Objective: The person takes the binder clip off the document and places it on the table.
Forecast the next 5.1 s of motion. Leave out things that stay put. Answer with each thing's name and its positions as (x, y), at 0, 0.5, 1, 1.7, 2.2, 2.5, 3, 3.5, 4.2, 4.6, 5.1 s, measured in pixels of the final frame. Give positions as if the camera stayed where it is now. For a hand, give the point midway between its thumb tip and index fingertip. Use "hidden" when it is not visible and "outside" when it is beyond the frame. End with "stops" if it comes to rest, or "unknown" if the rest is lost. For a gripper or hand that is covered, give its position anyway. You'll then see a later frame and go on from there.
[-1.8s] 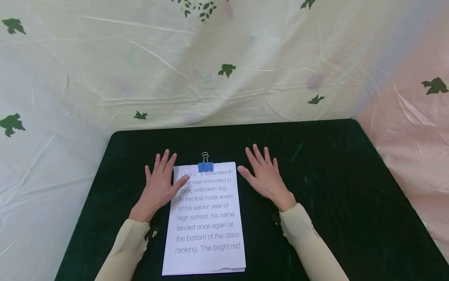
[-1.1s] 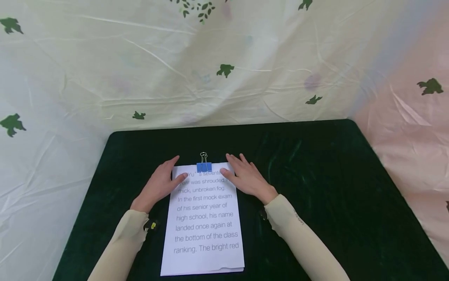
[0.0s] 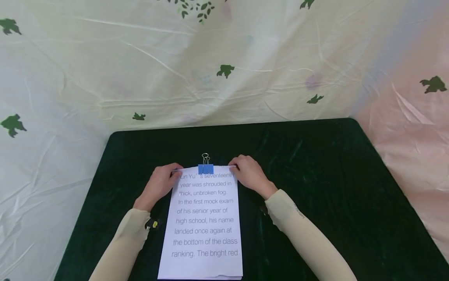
right hand: (231, 168) (233, 167) (234, 168) (234, 169) (225, 158) (215, 160) (208, 161) (205, 163) stops

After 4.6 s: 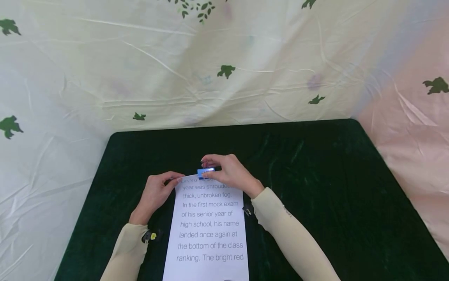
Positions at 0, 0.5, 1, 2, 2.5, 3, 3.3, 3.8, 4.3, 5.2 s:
blue binder clip: (206, 173) (206, 169) (206, 165) (227, 169) (239, 175) (253, 178) (258, 180) (260, 181) (260, 186) (259, 189)
right hand: (203, 168) (203, 167) (206, 163) (228, 169) (241, 170) (255, 171) (262, 171) (263, 170) (261, 174) (257, 176)

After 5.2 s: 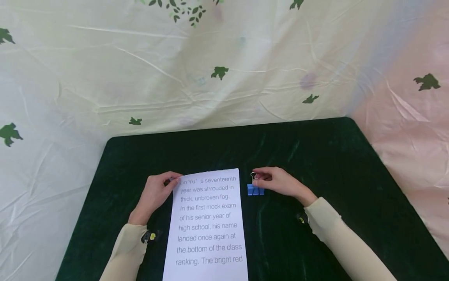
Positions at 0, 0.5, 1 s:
right hand: (254, 177) (256, 175) (265, 168)

